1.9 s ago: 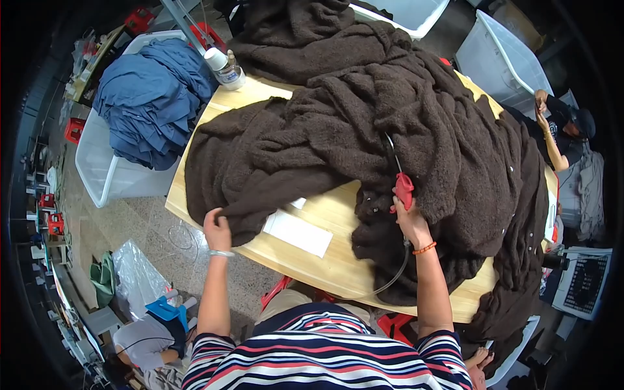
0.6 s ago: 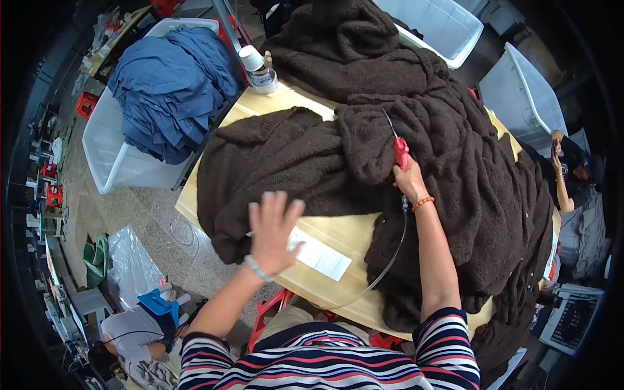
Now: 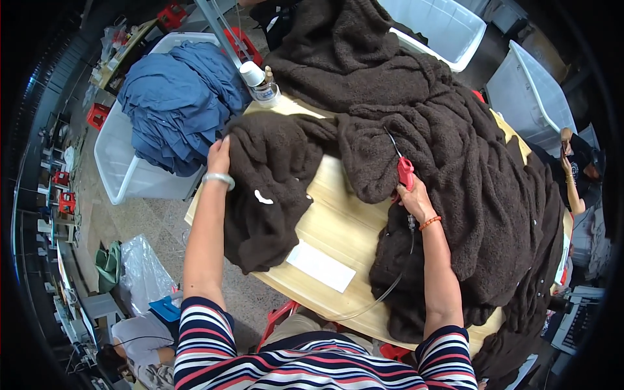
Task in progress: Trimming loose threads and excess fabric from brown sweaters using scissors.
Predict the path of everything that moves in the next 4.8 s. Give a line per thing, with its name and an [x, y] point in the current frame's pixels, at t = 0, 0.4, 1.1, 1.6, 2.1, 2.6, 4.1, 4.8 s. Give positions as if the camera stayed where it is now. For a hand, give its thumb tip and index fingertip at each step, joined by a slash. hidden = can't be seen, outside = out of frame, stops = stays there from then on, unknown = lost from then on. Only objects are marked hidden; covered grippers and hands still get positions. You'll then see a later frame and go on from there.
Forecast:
red-handled corded thread trimmer: [405, 169] [404, 172] [403, 175] [392, 201] [338, 245] [325, 253] [353, 245] [328, 241]
left hand: [224, 139]/[222, 142] [294, 195]/[275, 163] [298, 217]/[295, 188] [271, 250]/[273, 240] [296, 215]/[296, 192] [283, 207]/[283, 188] [274, 178]/[275, 173] [280, 182]/[281, 181]
right hand: [399, 186]/[399, 179] [398, 190]/[398, 183] [396, 191]/[396, 185] [391, 218]/[392, 203] [349, 263]/[349, 249] [337, 268]/[342, 260] [361, 263]/[362, 247] [335, 260]/[340, 255]

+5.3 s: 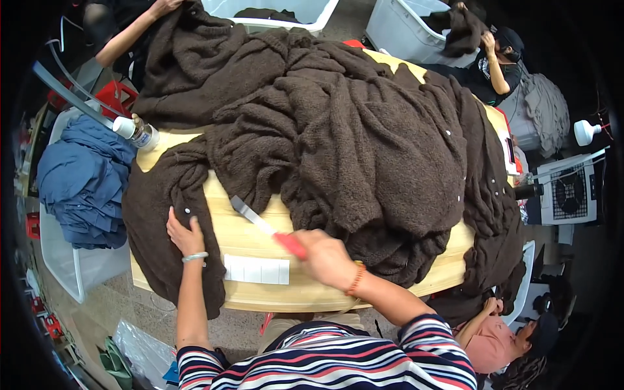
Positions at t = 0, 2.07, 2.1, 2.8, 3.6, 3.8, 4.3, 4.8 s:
red-handled corded thread trimmer: [285, 240] [324, 264] [324, 266] [345, 248] [330, 266] [325, 268] [233, 195] [284, 173]
brown buttoned knit sweater: [171, 219] [170, 249] stops
brown buttoned knit sweater: [258, 151] [264, 176] [264, 175] [260, 178] [261, 173] [259, 174] [268, 186] [264, 196]
left hand: [194, 218]/[172, 209] [261, 243]/[260, 237] [259, 241]/[257, 235] [266, 246]/[260, 234] [257, 234]/[260, 229] [267, 239]/[269, 235] [314, 268]/[313, 268] [270, 268]/[269, 269]
right hand: [301, 254]/[296, 239] [339, 274]/[333, 261] [339, 275]/[333, 263] [352, 265]/[348, 252] [344, 279]/[344, 268] [342, 276]/[342, 268] [242, 220]/[251, 201] [288, 196]/[295, 183]

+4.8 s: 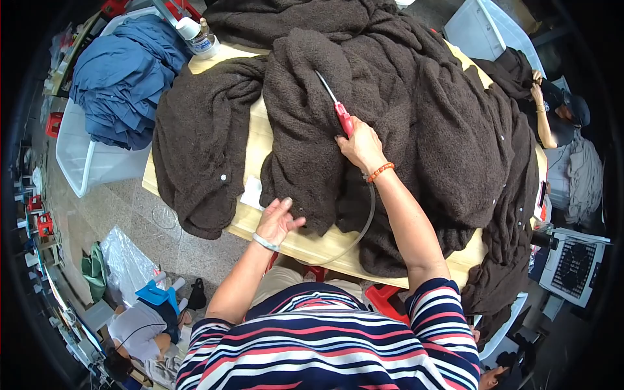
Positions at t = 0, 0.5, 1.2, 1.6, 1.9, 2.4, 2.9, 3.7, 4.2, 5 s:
red-handled corded thread trimmer: [341, 113] [361, 209] [354, 249] [363, 256] [355, 261] [350, 262] [378, 234] [363, 111] [339, 132] [317, 161]
brown buttoned knit sweater: [312, 132] [314, 131] [313, 127] [312, 125] [308, 122] [312, 123] [286, 123] [285, 121] [252, 102] [259, 102]
left hand: [293, 204]/[291, 204] [302, 203]/[301, 205] [314, 208]/[310, 214] [320, 212]/[314, 214] [307, 203]/[309, 196] [304, 203]/[310, 208] [221, 161]/[203, 144] [240, 133]/[256, 131] [233, 133]/[229, 117] [264, 128]/[262, 115]
right hand: [338, 136]/[348, 127] [362, 226]/[370, 214] [362, 261]/[370, 256] [368, 269]/[375, 262] [364, 272]/[372, 268] [359, 272]/[368, 265] [376, 247]/[381, 236] [368, 132]/[376, 127] [342, 148]/[349, 140] [325, 175]/[334, 171]

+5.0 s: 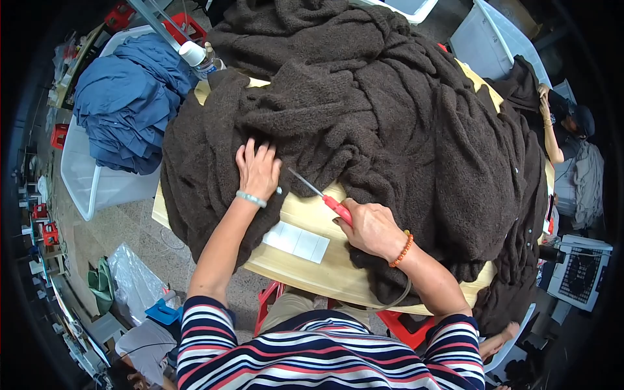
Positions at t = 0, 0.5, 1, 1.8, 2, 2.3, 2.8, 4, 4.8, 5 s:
red-handled corded thread trimmer: [332, 205] [324, 237] [327, 247] [311, 227] [312, 232] [315, 228] [362, 244] [405, 236] [425, 245] [436, 248]
brown buttoned knit sweater: [268, 136] [267, 143] [262, 146] [266, 143] [264, 142] [262, 141] [257, 150] [236, 150] stops
brown buttoned knit sweater: [385, 156] [385, 156] [385, 156] [385, 156] [385, 156] [385, 156] [385, 156] [389, 141] [396, 169] [421, 205]
left hand: [275, 163]/[272, 149] [275, 198]/[268, 171] [266, 200]/[265, 191] [260, 185]/[260, 178] [262, 187]/[261, 178] [266, 189]/[262, 181] [297, 162]/[277, 122] [336, 177]/[334, 156] [338, 181]/[327, 169] [348, 269]/[356, 263]
right hand: [341, 220]/[350, 215] [337, 250]/[344, 244] [338, 259]/[345, 251] [320, 243]/[329, 238] [320, 250]/[329, 244] [323, 241]/[332, 235] [358, 255]/[364, 247] [396, 248]/[399, 243] [416, 255]/[419, 249] [426, 256]/[428, 250]

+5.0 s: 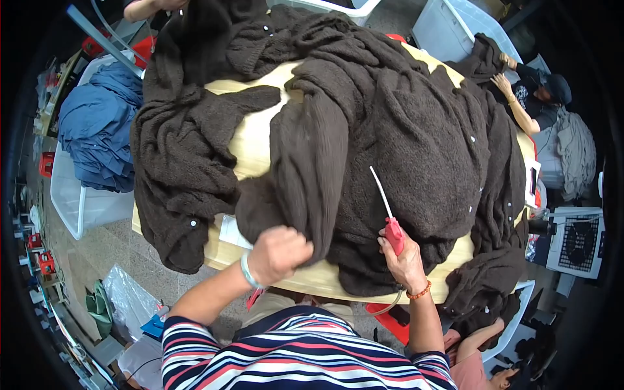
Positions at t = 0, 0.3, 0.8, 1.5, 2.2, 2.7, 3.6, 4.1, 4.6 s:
red-handled corded thread trimmer: [393, 230] [392, 233] [373, 226] [346, 219] [362, 142] [361, 146] [359, 231] [349, 210] [336, 230]
brown buttoned knit sweater: [307, 171] [295, 164] [271, 155] [276, 158] [298, 172] [297, 171] [296, 161] [284, 157] [285, 155]
left hand: [296, 256]/[300, 248] [288, 266]/[283, 255] [241, 154]/[252, 149] [315, 216]/[314, 211] [330, 265]/[328, 257] [305, 182]/[310, 178] [296, 189]/[293, 185] [296, 152]/[298, 149] [291, 168]/[290, 170]
right hand: [382, 240]/[384, 234] [382, 241]/[384, 234] [365, 238]/[369, 228] [355, 237]/[366, 231] [355, 161]/[361, 152] [357, 164]/[363, 158] [361, 248]/[368, 239] [352, 228]/[358, 219] [344, 244]/[353, 235]

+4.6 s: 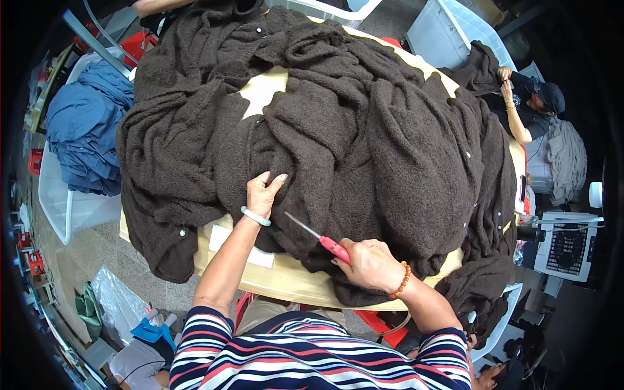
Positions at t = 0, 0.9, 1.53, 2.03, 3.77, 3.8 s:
red-handled corded thread trimmer: [330, 245] [347, 227] [262, 182] [387, 128] [318, 258] [314, 256]
brown buttoned knit sweater: [283, 175] [281, 175] [305, 176] [313, 176] [266, 177] [264, 179]
left hand: [284, 178]/[283, 181] [252, 214]/[242, 208] [343, 271]/[352, 262] [274, 270]/[277, 263] [271, 216]/[262, 197] [271, 216]/[261, 198]
right hand: [338, 259]/[347, 250] [348, 243]/[352, 233] [277, 195]/[283, 183] [365, 149]/[368, 138] [321, 272]/[329, 262] [317, 269]/[325, 260]

